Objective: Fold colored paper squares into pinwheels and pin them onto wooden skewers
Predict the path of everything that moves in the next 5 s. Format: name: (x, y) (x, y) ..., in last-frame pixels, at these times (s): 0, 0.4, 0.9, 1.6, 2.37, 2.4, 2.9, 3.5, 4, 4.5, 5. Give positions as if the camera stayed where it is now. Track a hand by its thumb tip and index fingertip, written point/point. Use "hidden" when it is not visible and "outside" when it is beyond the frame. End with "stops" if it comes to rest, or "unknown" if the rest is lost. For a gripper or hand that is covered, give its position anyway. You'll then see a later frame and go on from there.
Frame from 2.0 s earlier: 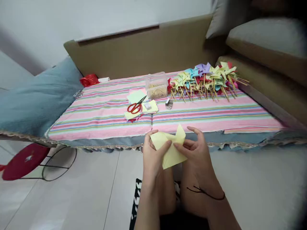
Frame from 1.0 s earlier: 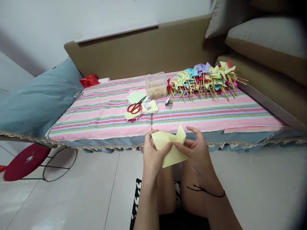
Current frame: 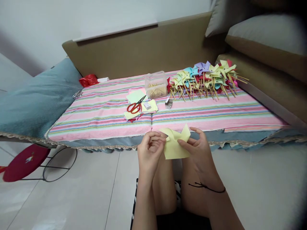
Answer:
yellow paper pinwheel: (176, 142) (176, 142) (176, 142) (175, 142) (175, 142) (175, 142) (175, 143) (174, 144) (174, 144) (173, 144) (164, 138)
left hand: (165, 140)/(161, 136) (173, 142)/(168, 138) (174, 142)/(163, 136) (175, 140)/(162, 136) (174, 140)/(158, 137) (174, 140)/(159, 137) (174, 142)/(159, 133) (174, 142)/(158, 132) (174, 142)/(157, 133) (173, 141)/(158, 133) (162, 135)/(148, 133)
right hand: (179, 139)/(190, 129) (180, 139)/(188, 129) (180, 139)/(190, 128) (179, 140)/(190, 128) (178, 140)/(188, 127) (178, 140)/(188, 127) (178, 140)/(188, 127) (178, 140)/(188, 128) (178, 140)/(188, 128) (176, 141)/(187, 127) (192, 132)/(192, 120)

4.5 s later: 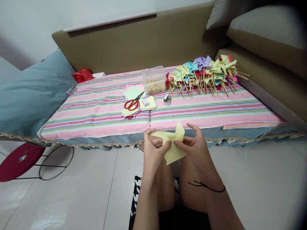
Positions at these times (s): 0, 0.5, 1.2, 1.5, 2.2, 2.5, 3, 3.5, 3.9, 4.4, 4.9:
yellow paper pinwheel: (172, 142) (163, 136) (171, 126) (172, 128) (177, 129) (176, 128) (177, 131) (178, 142) (174, 130) (159, 105) (154, 106)
left hand: (173, 140)/(156, 132) (161, 134)/(146, 131) (170, 125)/(153, 125) (172, 128)/(155, 128) (176, 130)/(159, 128) (175, 128)/(157, 128) (175, 132)/(156, 129) (180, 144)/(163, 128) (174, 127)/(159, 121) (158, 102)/(147, 104) (152, 104)/(142, 108)
right hand: (175, 140)/(186, 125) (193, 130)/(192, 118) (177, 132)/(178, 133) (177, 130)/(184, 129) (181, 130)/(197, 122) (180, 129)/(197, 121) (180, 132)/(195, 121) (180, 143)/(192, 125) (177, 127)/(185, 116) (173, 97)/(173, 98) (168, 101)/(167, 103)

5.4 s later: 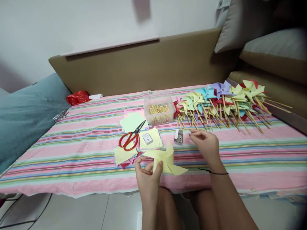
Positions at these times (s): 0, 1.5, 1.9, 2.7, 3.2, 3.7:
yellow paper pinwheel: (164, 160) outside outside outside outside outside
small metal thumbtack: (189, 134) outside outside outside hidden hidden
left hand: (162, 159)/(147, 159) outside outside outside outside outside
right hand: (190, 135)/(191, 137) outside outside outside outside unknown

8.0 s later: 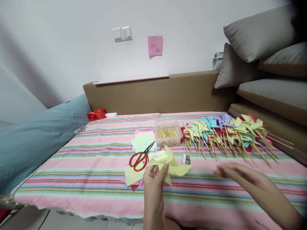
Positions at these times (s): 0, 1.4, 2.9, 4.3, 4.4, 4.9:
yellow paper pinwheel: (167, 164) (154, 154) (174, 167) (171, 166) (171, 166) (167, 169)
wooden skewer: hidden (178, 134) (180, 162) (178, 162) (178, 162) (175, 162)
left hand: (168, 163)/(164, 161) (155, 151)/(154, 151) (172, 159)/(171, 163) (169, 158)/(168, 162) (169, 159)/(168, 162) (164, 160)/(166, 164)

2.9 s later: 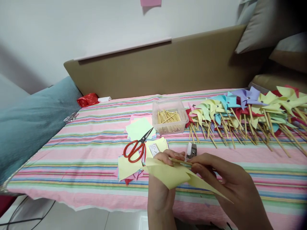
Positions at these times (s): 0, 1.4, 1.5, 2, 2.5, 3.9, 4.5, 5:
yellow paper pinwheel: (175, 176) (170, 174) (169, 174) (163, 178) (163, 176) (157, 190) (152, 199) (166, 159)
wooden skewer: (185, 164) (181, 164) (180, 164) (176, 166) (176, 166) (173, 173) (173, 179) (170, 170)
left hand: (172, 162)/(170, 167) (166, 161)/(165, 165) (166, 162)/(165, 165) (158, 164)/(161, 168) (156, 162)/(160, 167) (156, 171)/(155, 165) (150, 178)/(151, 186) (159, 154)/(157, 152)
right hand: (193, 165)/(188, 168) (188, 167)/(184, 168) (187, 166)/(184, 167) (187, 167)/(182, 170) (187, 168)/(180, 170) (184, 175)/(174, 178) (181, 178)/(172, 180) (178, 166)/(174, 170)

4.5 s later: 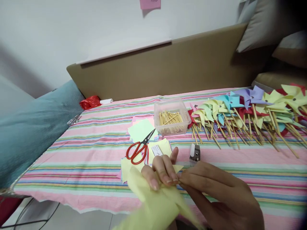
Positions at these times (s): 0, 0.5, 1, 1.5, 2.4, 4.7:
yellow paper pinwheel: (157, 203) (169, 162) (147, 150) (153, 141) (170, 126) outside
wooden skewer: (177, 182) (174, 172) (173, 167) (179, 159) (179, 152) hidden
small metal thumbtack: hidden hidden hidden (155, 139) (171, 125) hidden
left hand: (155, 182)/(156, 189) (163, 156)/(160, 154) (149, 146)/(147, 151) (151, 145)/(151, 144) (178, 146)/(178, 146) (155, 136)/(154, 137)
right hand: (185, 181)/(177, 184) (183, 168)/(178, 172) (182, 174)/(183, 180) (186, 166)/(185, 169) (181, 165)/(183, 168) outside

